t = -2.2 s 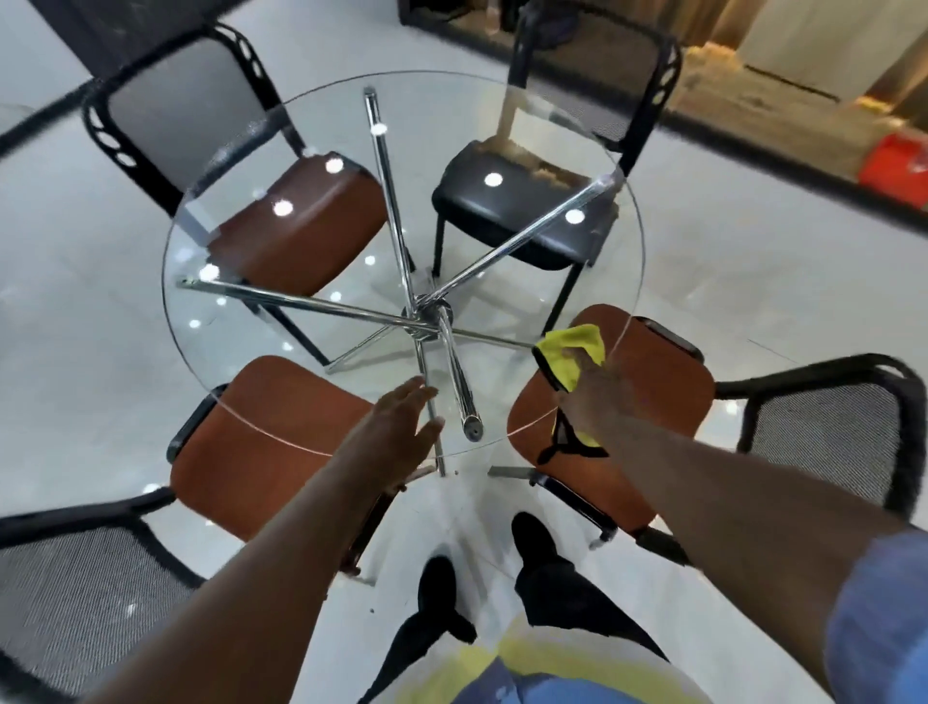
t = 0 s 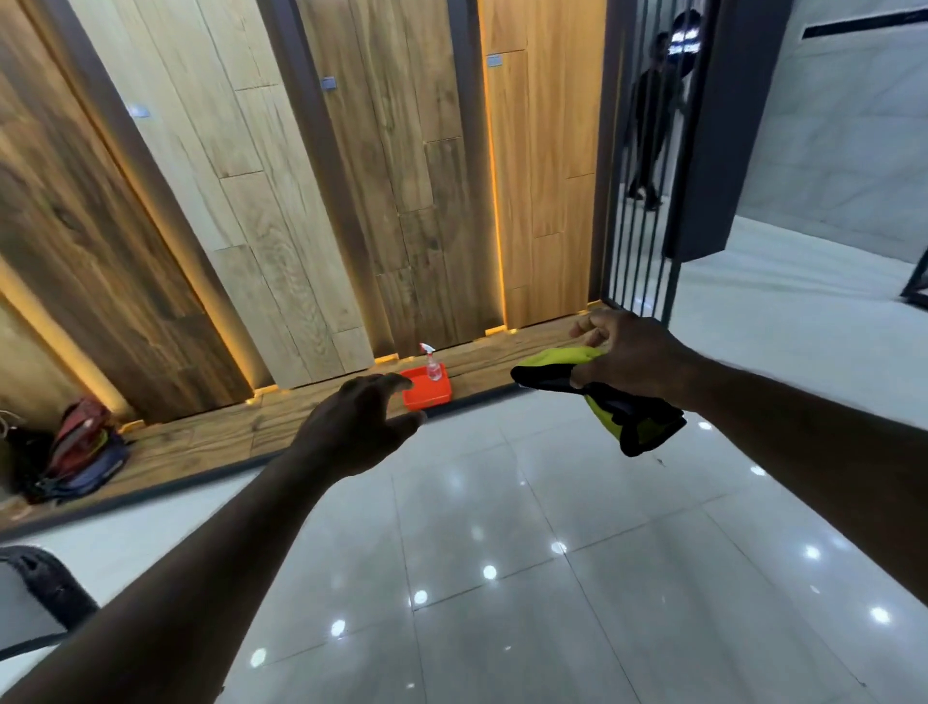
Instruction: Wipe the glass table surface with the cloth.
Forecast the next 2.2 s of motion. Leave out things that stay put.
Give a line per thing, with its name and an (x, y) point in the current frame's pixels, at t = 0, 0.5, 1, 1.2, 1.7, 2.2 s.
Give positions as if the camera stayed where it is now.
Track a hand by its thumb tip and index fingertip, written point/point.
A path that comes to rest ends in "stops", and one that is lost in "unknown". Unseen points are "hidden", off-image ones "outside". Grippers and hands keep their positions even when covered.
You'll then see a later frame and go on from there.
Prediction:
yellow and black cloth: (602, 395) (500, 300) (423, 256) (420, 242) (412, 250) (405, 296)
right hand: (567, 379)/(568, 333) (479, 290)/(472, 273) (410, 250)/(407, 238) (406, 238)/(406, 227) (400, 248)/(402, 242) (393, 295)/(399, 295)

